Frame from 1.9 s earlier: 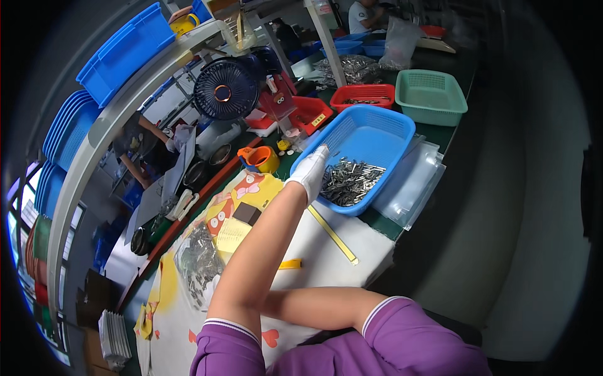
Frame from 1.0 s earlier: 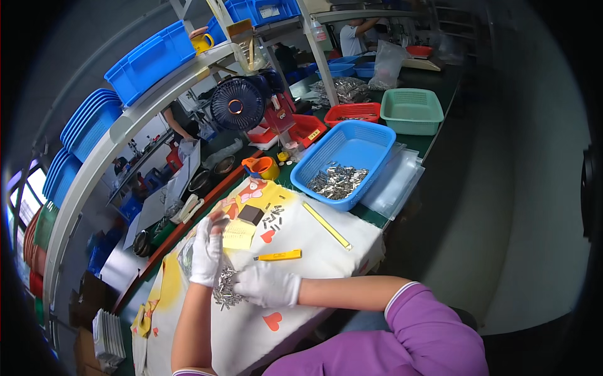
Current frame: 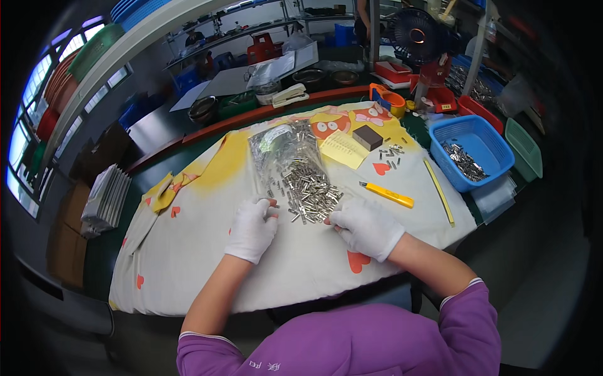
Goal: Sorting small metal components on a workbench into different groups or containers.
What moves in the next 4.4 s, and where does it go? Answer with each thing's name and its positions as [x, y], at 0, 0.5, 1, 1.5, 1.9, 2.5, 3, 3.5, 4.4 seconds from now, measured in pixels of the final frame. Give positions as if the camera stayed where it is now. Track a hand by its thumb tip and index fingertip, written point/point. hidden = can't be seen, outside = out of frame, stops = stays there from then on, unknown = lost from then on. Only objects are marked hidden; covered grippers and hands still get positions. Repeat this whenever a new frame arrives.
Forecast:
clear plastic bag of metal parts: [285, 155] [283, 149] [281, 142] [284, 156] stops
pile of small silver metal parts: [313, 196] [313, 196] [313, 196] [296, 190] [295, 211] [297, 200] stops
left hand: [271, 217]/[271, 205] [272, 214]/[266, 212] [277, 215]/[270, 211] [264, 216]/[264, 201] [287, 233]/[294, 214] [272, 209]/[282, 222] [279, 215]/[288, 235] [278, 217]/[285, 229] [303, 244]/[303, 246]
right hand: [344, 224]/[336, 221] [278, 166]/[284, 160] [267, 160]/[273, 153] [283, 211]/[275, 205] [322, 232]/[306, 224] [332, 228]/[328, 221] [340, 233]/[333, 228] [343, 237]/[343, 232] [318, 243]/[316, 235]

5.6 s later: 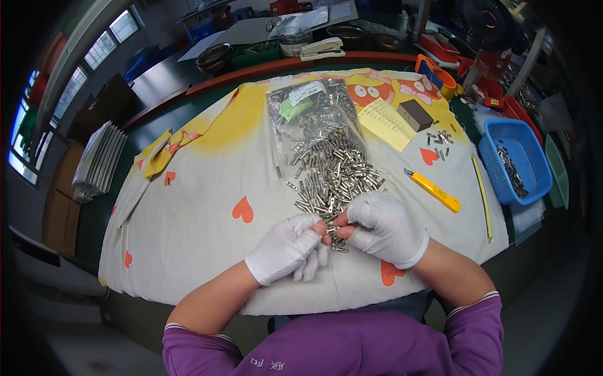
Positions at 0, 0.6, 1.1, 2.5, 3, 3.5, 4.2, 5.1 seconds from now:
left hand: [323, 222]/[325, 241] [296, 203]/[301, 202] [313, 209]/[311, 214] [317, 215]/[322, 237] [291, 197]/[296, 203] [322, 218]/[318, 218] [315, 216]/[313, 231] [316, 220]/[317, 234]
right hand: [343, 233]/[345, 226] [354, 239]/[355, 232] [349, 217]/[354, 210] [337, 232]/[341, 223] [345, 227]/[347, 221] [343, 216]/[347, 208] [338, 222]/[342, 214] [336, 226]/[338, 216]

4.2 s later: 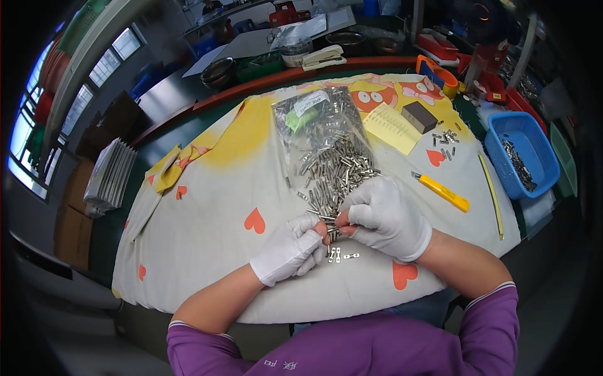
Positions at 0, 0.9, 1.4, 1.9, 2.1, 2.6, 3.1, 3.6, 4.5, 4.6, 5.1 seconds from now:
small silver metal link: [332, 227] [334, 232] [438, 137] hidden hidden hidden hidden hidden hidden hidden hidden
left hand: [326, 224]/[325, 239] [328, 229]/[329, 242] [314, 220]/[320, 232] [298, 206]/[312, 219] [294, 203]/[308, 214] [282, 197]/[299, 205] [305, 204]/[319, 213] [342, 240]/[337, 241] [337, 237]/[334, 251] [335, 235]/[334, 252] [332, 234]/[338, 244]
right hand: [349, 229]/[352, 222] [347, 233]/[349, 223] [446, 141]/[449, 140] [354, 257]/[351, 246] [342, 249]/[335, 240] [351, 235]/[349, 228] [359, 241]/[359, 234] [356, 249]/[357, 238] [353, 242]/[354, 233] [353, 242]/[354, 232] [356, 237]/[358, 230]

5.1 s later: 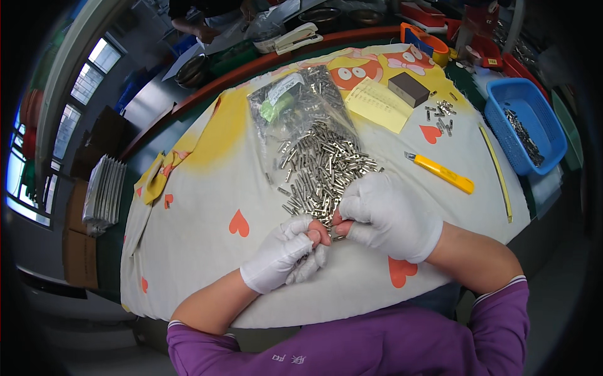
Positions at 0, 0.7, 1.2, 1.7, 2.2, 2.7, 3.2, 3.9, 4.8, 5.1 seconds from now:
left hand: [317, 232]/[326, 241] [330, 238]/[327, 236] [323, 232]/[323, 243] [317, 226]/[325, 244] [316, 229]/[316, 234] [327, 236]/[326, 239] [320, 227]/[325, 247] [324, 232]/[324, 236] [318, 229]/[323, 248] [324, 225]/[329, 243]
right hand: [344, 233]/[347, 224] [350, 233]/[355, 225] [344, 241]/[352, 226] [340, 235]/[349, 227] [350, 236]/[357, 229] [348, 235]/[350, 226] [342, 235]/[345, 224] [362, 232]/[366, 223] [345, 235]/[349, 226] [344, 237]/[352, 230]

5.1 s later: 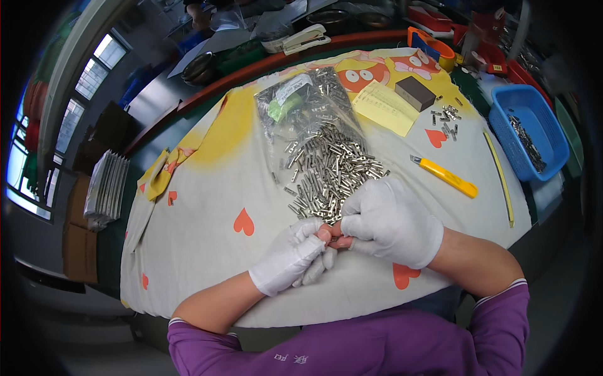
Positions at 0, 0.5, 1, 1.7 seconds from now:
left hand: [329, 226]/[333, 244] [327, 239]/[328, 238] [330, 235]/[329, 242] [325, 229]/[328, 242]
right hand: [349, 238]/[357, 231] [368, 231]/[370, 224] [348, 238]/[354, 224] [347, 230]/[353, 223]

